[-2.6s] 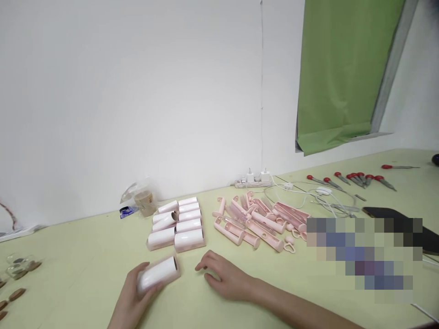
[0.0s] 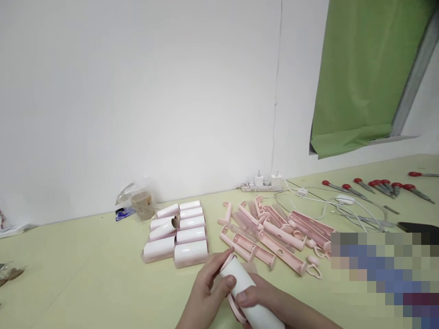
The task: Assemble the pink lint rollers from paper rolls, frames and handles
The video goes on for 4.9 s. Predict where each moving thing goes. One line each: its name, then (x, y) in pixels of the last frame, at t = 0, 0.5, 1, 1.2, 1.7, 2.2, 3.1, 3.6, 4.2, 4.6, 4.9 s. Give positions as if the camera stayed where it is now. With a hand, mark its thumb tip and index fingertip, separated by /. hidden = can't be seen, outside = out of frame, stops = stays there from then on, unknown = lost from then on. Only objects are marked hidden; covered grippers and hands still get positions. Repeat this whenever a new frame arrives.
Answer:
white paper roll: (250, 294) (245, 288) (223, 254) (227, 258) (233, 278) (191, 264) (226, 261) (221, 275) (209, 294) (232, 259) (240, 283)
translucent roller cover: (247, 291) (247, 291) (247, 291) (247, 291) (247, 291) (247, 291) (247, 291) (247, 291) (247, 291) (247, 291) (240, 301)
pink roller frame: (237, 244) (237, 244) hidden hidden hidden (236, 246) (240, 258) (233, 287) (227, 293) (244, 252) (237, 262)
pink round end plug: (227, 263) (220, 261) (207, 263) (215, 269) hidden hidden hidden hidden hidden hidden hidden
left hand: (232, 277)/(232, 252) (219, 261)/(221, 244) (217, 267)/(213, 252) (225, 278)/(224, 260) (218, 265)/(214, 235) (193, 242)/(194, 241) (221, 239)/(208, 231) (234, 295)/(217, 239) (216, 321)/(220, 265) (228, 290)/(208, 238) (224, 315)/(215, 272)
right hand: (238, 301)/(229, 293) (238, 267)/(230, 272) (242, 251)/(234, 237) (240, 267)/(232, 240) (239, 319)/(230, 240) (227, 249)/(227, 244) (237, 236)/(228, 233) (240, 262)/(229, 251) (255, 298)/(235, 254) (241, 245)/(231, 233) (238, 267)/(229, 253)

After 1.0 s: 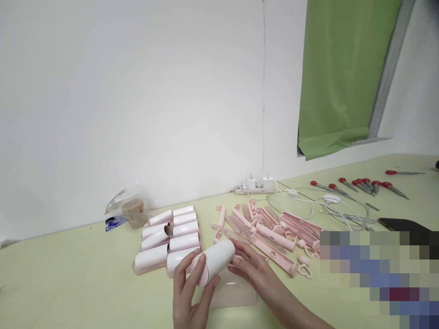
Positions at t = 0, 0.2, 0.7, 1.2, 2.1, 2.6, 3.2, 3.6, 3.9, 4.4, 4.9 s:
white paper roll: (215, 260) (219, 264) (225, 284) (186, 271) (218, 266) (214, 280) (202, 302) (225, 263) (233, 288) (227, 308) (237, 319)
translucent roller cover: (234, 292) (234, 292) (234, 292) (234, 292) (234, 292) (234, 292) (234, 292) (234, 292) (232, 308) outside outside
pink roller frame: hidden hidden hidden (229, 251) (234, 264) (227, 295) (221, 301) (237, 257) (229, 268) (224, 290) (233, 299)
pink round end plug: (199, 271) (207, 276) hidden hidden hidden hidden hidden hidden hidden hidden hidden
left hand: (209, 274)/(205, 258) (218, 285)/(216, 266) (209, 272)/(207, 241) (185, 250)/(187, 248) (213, 245)/(202, 237) (227, 302)/(210, 244) outside/(214, 272) (221, 297)/(201, 244) (218, 324)/(209, 279) outside/(214, 294) outside/(213, 295)
right hand: (234, 256)/(227, 241) (232, 273)/(225, 245) (232, 327)/(222, 245) (221, 254)/(222, 249) (230, 241)/(221, 238) (232, 268)/(222, 257) (248, 303)/(228, 259) (233, 250)/(224, 238) (231, 272)/(222, 259) (223, 297)/(214, 287) (226, 216)/(228, 212)

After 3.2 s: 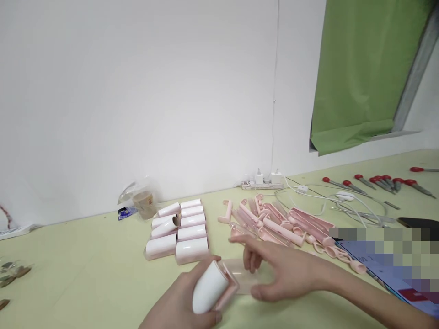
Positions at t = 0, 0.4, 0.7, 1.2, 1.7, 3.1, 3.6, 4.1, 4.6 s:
white paper roll: (209, 287) (231, 253) (239, 276) (232, 295) (241, 305) (243, 308) (242, 314) (243, 309) (226, 311)
translucent roller cover: (246, 277) (246, 277) (239, 294) (235, 312) (234, 318) (237, 322) outside outside (227, 326)
pink roller frame: (227, 287) (243, 247) (236, 258) (230, 278) (238, 287) (238, 292) (241, 296) (242, 293) (224, 293)
translucent pink handle tube: hidden hidden hidden hidden hidden (238, 270) (239, 276) (238, 274) (221, 271)
left hand: (216, 313)/(220, 260) (227, 284)/(208, 234) (224, 309)/(216, 268) (223, 320)/(220, 281) (219, 321)/(219, 282) (222, 322)/(220, 284) (219, 321)/(226, 268) (228, 324)/(230, 276) (211, 327)/(203, 272)
right hand: (254, 291)/(234, 249) (240, 240)/(230, 229) (237, 261)/(229, 249) (230, 284)/(221, 274) (232, 209)/(234, 205) (241, 284)/(232, 277) (246, 289)/(236, 292) (253, 267)/(249, 294) (268, 225)/(248, 213)

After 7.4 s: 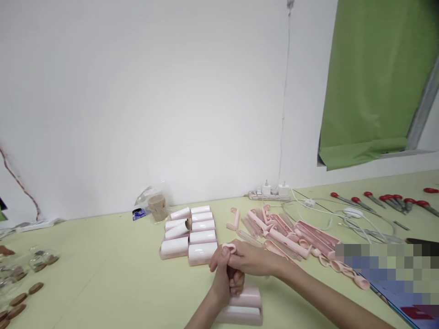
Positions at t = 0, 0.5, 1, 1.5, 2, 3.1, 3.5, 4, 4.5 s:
white paper roll: (241, 312) (175, 312) (147, 303) (151, 298) stops
translucent roller cover: (241, 320) (182, 317) (149, 310) (153, 304) stops
pink roller frame: (243, 298) (169, 299) (144, 288) stops
translucent pink handle tube: (234, 274) (158, 281) (138, 271) (143, 266) stops
pink heart-loop handle cap: (229, 249) (152, 264) (131, 251) (136, 248) stops
white paper roll: (202, 252) (202, 252) (202, 253) (229, 269) (251, 264) (253, 259) (251, 268) (248, 287) (232, 248)
translucent roller cover: (200, 262) (200, 262) (202, 262) (227, 280) (238, 253) (237, 273) stops
pink round end plug: hidden hidden hidden hidden hidden (236, 256) (232, 264) (231, 252) (219, 243)
left hand: (222, 245)/(230, 280) (173, 263)/(163, 284) (146, 281)/(137, 270) (208, 267)/(195, 250) (243, 233)/(233, 232) (238, 257)/(238, 246) (232, 260)/(232, 256) (227, 255)/(231, 247) (221, 256)/(224, 241)
right hand: (225, 258)/(209, 261) (258, 260)/(246, 252) (214, 259)/(211, 247) (233, 280)/(227, 259) (248, 242)/(230, 251) (247, 244)/(239, 244) (244, 254)/(235, 252) (240, 275)/(230, 281) (247, 240)/(239, 246)

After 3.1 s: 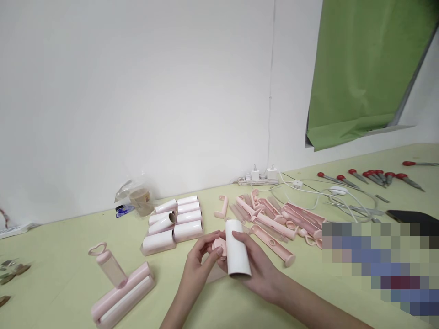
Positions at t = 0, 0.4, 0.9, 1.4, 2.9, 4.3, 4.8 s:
white paper roll: (237, 249) (233, 260) (229, 281) (213, 241) (186, 254) (196, 255) (219, 294)
pink roller frame: (224, 207) (224, 207) (224, 207) (224, 207) hidden (218, 249) (241, 292)
pink round end plug: (219, 248) (215, 256) (213, 244) (196, 236) hidden hidden hidden
left hand: (221, 248)/(221, 237) (214, 252)/(215, 247) (209, 248)/(214, 238) (200, 250)/(201, 234) (184, 231)/(186, 231) (195, 235)/(193, 226) (239, 325)/(225, 253)
right hand: (231, 233)/(223, 234) (226, 245)/(217, 244) (221, 268)/(211, 276) (230, 229)/(221, 237) unknown

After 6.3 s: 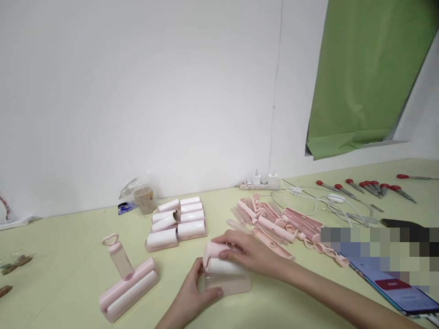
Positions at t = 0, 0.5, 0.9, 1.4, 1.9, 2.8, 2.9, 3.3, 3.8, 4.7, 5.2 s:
white paper roll: (226, 267) (229, 284) (228, 286) (229, 286) (229, 286) (237, 292) (237, 292) (237, 286) (231, 289) (229, 290) (232, 294)
translucent roller cover: (230, 284) (230, 291) (228, 293) (228, 293) (229, 292) (246, 297) (245, 296) (243, 294) (233, 297) (231, 298) (233, 302)
pink roller frame: (224, 249) (226, 270) (226, 272) (227, 272) (227, 273) (234, 279) (234, 279) (238, 273) (236, 274) (233, 276) (235, 280)
translucent pink handle tube: (239, 227) (236, 226) (228, 222) (226, 254) (223, 259) (225, 255) (225, 255) (224, 249) (227, 256) (227, 259) (228, 263)
pink heart-loop handle cap: hidden hidden hidden hidden hidden hidden hidden (287, 216) (296, 229) (226, 237) (225, 240)
left hand: (221, 286)/(215, 259) (220, 291)/(218, 264) (220, 292)/(212, 261) (221, 295)/(214, 269) (220, 296)/(214, 270) (229, 264)/(203, 222) (239, 254)/(219, 220) (239, 245)/(237, 254) (232, 239)/(243, 247) (211, 227)/(234, 261) (209, 233)/(233, 261)
right hand: (222, 252)/(213, 243) (233, 225)/(234, 227) (234, 226)/(230, 222) (235, 256)/(222, 255) (231, 258)/(230, 264) (240, 206)/(239, 204) (243, 207)/(242, 205) (300, 231)/(294, 234) (298, 228)/(299, 227) (223, 241)/(229, 245) (221, 241)/(228, 244)

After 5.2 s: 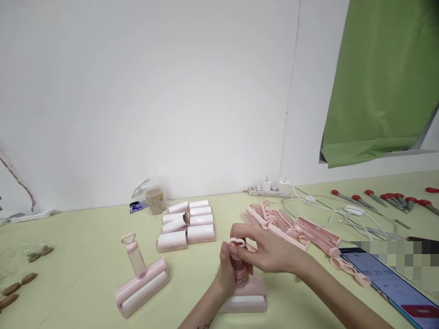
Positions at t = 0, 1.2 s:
left hand: (220, 237)/(243, 267) (233, 239)/(246, 261)
right hand: (234, 246)/(241, 251) (227, 251)/(216, 247)

